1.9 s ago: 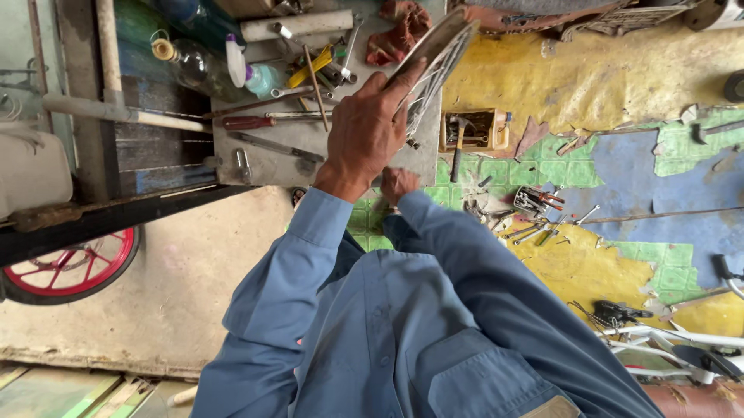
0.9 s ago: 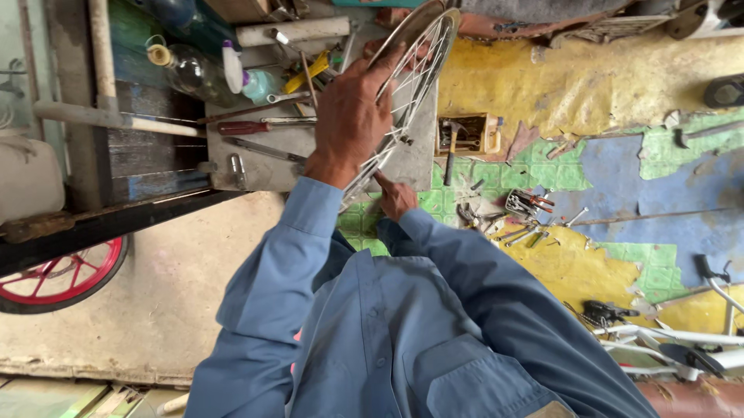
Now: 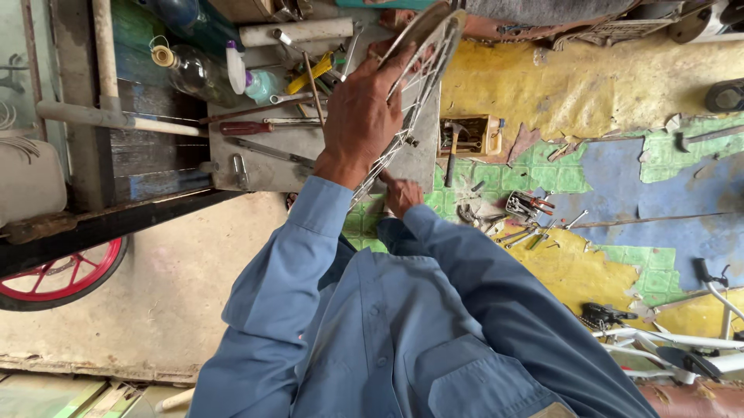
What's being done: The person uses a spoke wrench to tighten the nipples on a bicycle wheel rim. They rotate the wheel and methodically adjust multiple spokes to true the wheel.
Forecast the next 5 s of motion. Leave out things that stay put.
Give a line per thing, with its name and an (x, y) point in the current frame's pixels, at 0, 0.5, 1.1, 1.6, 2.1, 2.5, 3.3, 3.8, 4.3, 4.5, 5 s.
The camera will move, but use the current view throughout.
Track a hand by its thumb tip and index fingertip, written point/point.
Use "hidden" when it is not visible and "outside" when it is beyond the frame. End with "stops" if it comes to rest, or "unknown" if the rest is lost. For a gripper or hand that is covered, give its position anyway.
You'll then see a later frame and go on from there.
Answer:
spoked metal bicycle wheel: (402, 104) (416, 102) (414, 100) (413, 97) (414, 97) (412, 95) (402, 104) (405, 103) (437, 92) (443, 83) (427, 98)
small dark spoke wrench: (384, 176) (380, 173) (390, 162) (393, 168) (386, 174) (387, 172) (394, 163) (391, 172) (385, 172) (382, 172) (375, 172)
left hand: (399, 84)/(411, 39) (411, 89)/(426, 48) (415, 85)/(425, 41) (411, 81)/(425, 39) (412, 77)/(424, 35) (410, 80)/(423, 35) (398, 76)/(406, 28) (403, 78)/(412, 32) (435, 92)/(456, 47) (446, 78)/(462, 36) (403, 134)/(377, 56)
right hand: (386, 185)/(371, 164) (380, 188)/(369, 165) (381, 165)/(381, 164) (390, 174)/(380, 157) (390, 174)/(383, 154) (390, 175)/(381, 151) (390, 179)/(382, 148) (390, 176)/(382, 152) (374, 178)/(372, 175) (369, 178)/(365, 182) (371, 178)/(362, 163)

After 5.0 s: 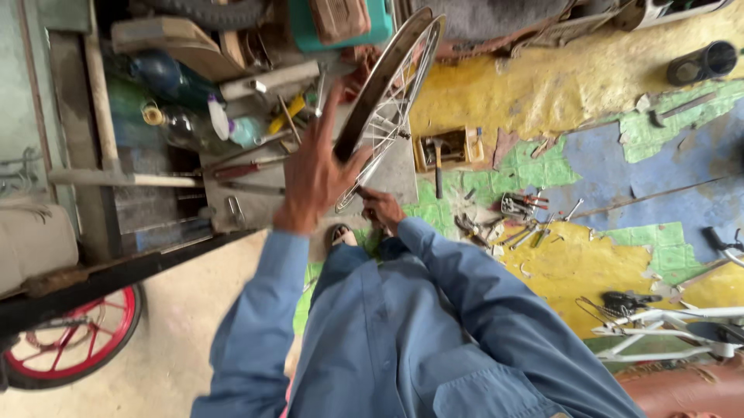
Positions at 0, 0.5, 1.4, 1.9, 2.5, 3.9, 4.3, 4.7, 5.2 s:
spoked metal bicycle wheel: (388, 110) (356, 123) (347, 127) (366, 118) (357, 124) (362, 131) (372, 138) (371, 139) (367, 125)
small dark spoke wrench: (364, 193) (364, 201) (353, 204) (350, 201) (358, 212) (353, 208) hidden hidden hidden
left hand: (375, 147)/(336, 83) (340, 136)/(315, 139) (331, 128)/(314, 128) (357, 101)/(341, 91) (351, 99)/(336, 94) (351, 129)/(336, 118) (361, 163)/(344, 144) (361, 162)/(344, 142) (359, 132)/(343, 110)
right hand: (361, 199)/(351, 186) (363, 216)/(355, 200) (355, 210)/(338, 192) (351, 206)/(336, 195) (353, 210)/(341, 198) (357, 216)/(342, 201) (344, 217)/(345, 204) (340, 217)/(342, 207) (356, 199)/(352, 192)

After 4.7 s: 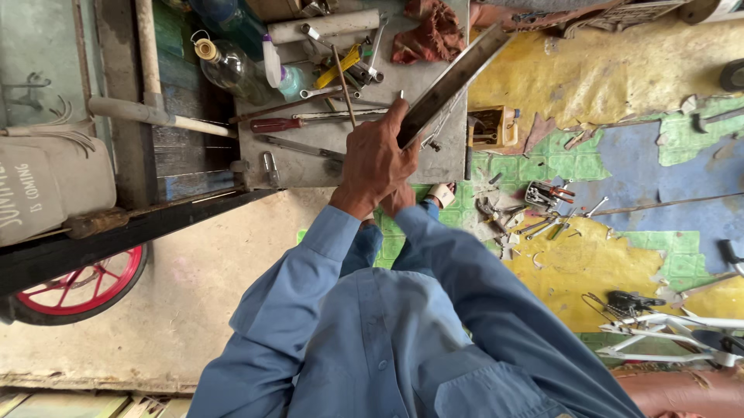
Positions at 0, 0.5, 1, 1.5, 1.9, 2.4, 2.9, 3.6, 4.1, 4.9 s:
spoked metal bicycle wheel: (439, 107) (436, 91) (427, 94) (426, 89) (432, 90) (429, 87) (430, 88) (440, 85) stops
left hand: (424, 131)/(408, 107) (427, 98)/(412, 70) (418, 80)/(399, 56) (420, 66)/(399, 36) (427, 71)/(405, 33) (423, 65)/(400, 37) (422, 66)/(402, 39) (439, 66)/(424, 36) (429, 75)/(407, 49) (434, 49)/(413, 33)
right hand: (372, 187)/(374, 176) (389, 169)/(385, 162) (395, 174)/(387, 158) (394, 170)/(389, 147) (394, 167)/(385, 154) (394, 172)/(387, 147) (395, 178)/(386, 149) (393, 176)/(386, 151) (394, 172)/(386, 151) (395, 164)/(385, 151)

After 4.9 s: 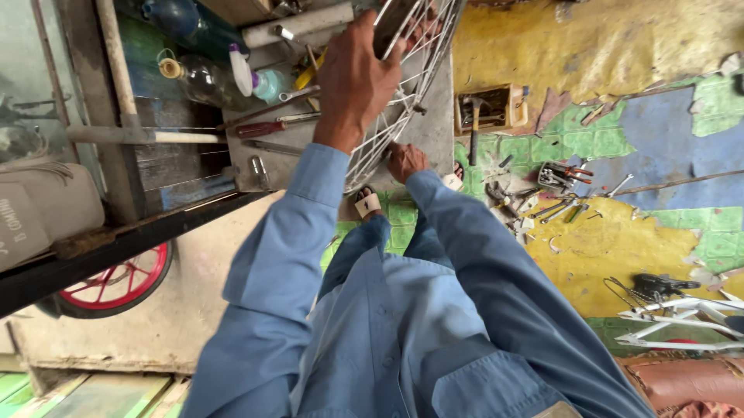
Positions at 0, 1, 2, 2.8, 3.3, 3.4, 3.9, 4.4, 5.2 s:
spoked metal bicycle wheel: (407, 79) (421, 70) (407, 82) (421, 75) (421, 75) (413, 77) (406, 87) (412, 80) (401, 68)
small dark spoke wrench: (392, 147) (391, 154) (397, 156) (396, 152) (392, 152) (393, 154) (399, 154) (384, 181) (394, 167)
left hand: (399, 45)/(378, 30) (424, 62)/(404, 28) (401, 45)/(378, 29) (428, 50)/(406, 23) (420, 53)/(403, 31) (412, 48)/(396, 36) (412, 53)/(384, 27) (406, 97)/(383, 55) (386, 41)/(358, 22)
right hand: (387, 159)/(377, 146) (392, 156)/(381, 140) (397, 157)/(386, 133) (394, 158)/(381, 139) (399, 156)/(380, 135) (398, 158)/(384, 134) (386, 149)/(380, 140) (372, 168)/(365, 161) (392, 164)/(381, 150)

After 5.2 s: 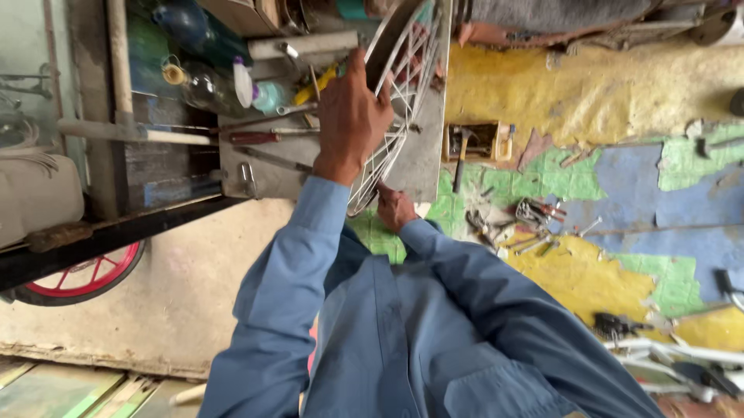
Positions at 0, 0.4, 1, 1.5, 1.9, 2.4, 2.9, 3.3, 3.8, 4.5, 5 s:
spoked metal bicycle wheel: (398, 100) (400, 105) (402, 103) (394, 105) (396, 104) (394, 105) (399, 104) (395, 109) (385, 114) (391, 108) (395, 106)
left hand: (386, 74)/(362, 52) (393, 91)/(372, 69) (394, 86)/(374, 73) (379, 86)/(350, 61) (390, 91)/(365, 74) (384, 87)/(364, 73) (390, 92)/(370, 77) (384, 87)/(359, 69) (370, 81)/(343, 68) (382, 82)/(353, 61) (387, 83)/(360, 65)
right hand: (379, 184)/(370, 169) (387, 198)/(373, 173) (387, 186)/(377, 175) (388, 189)/(379, 175) (391, 190)/(383, 178) (391, 195)/(382, 170) (390, 197)/(380, 166) (392, 191)/(379, 168) stops

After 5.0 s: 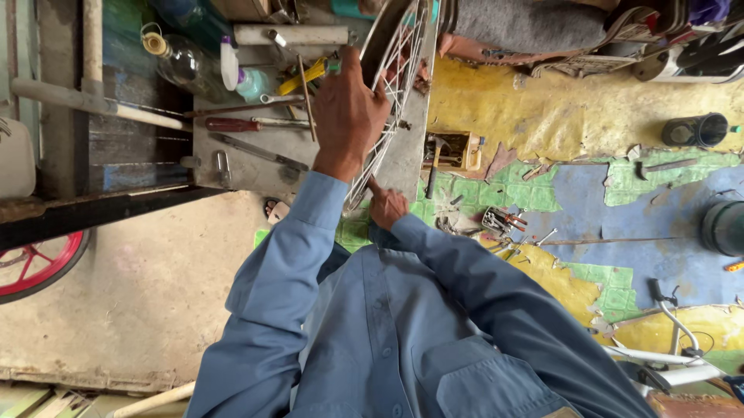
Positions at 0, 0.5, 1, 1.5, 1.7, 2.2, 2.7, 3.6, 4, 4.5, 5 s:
spoked metal bicycle wheel: (387, 100) (392, 94) (396, 93) (393, 96) (393, 95) (395, 95) (406, 87) (405, 88) (395, 99) (407, 96) (376, 95)
small dark spoke wrench: (372, 182) (373, 176) (373, 181) (375, 186) (373, 182) (375, 178) hidden hidden (360, 187) (362, 195) (368, 186)
left hand: (381, 76)/(355, 55) (389, 74)/(363, 52) (392, 79)/(372, 61) (390, 77)/(368, 56) (391, 76)/(370, 61) (391, 79)/(374, 63) (404, 82)/(382, 63) (401, 83)/(380, 54) (417, 84)/(388, 38) (393, 108)/(372, 78) (346, 83)/(328, 70)
right hand: (371, 196)/(363, 170) (371, 189)/(359, 172) (369, 194)/(363, 182) (372, 191)/(362, 176) (372, 189)/(363, 178) (371, 189)/(361, 182) (365, 192)/(363, 190) (366, 186)/(361, 183) (353, 189)/(346, 193) (359, 205)/(348, 201) (376, 203)/(363, 181)

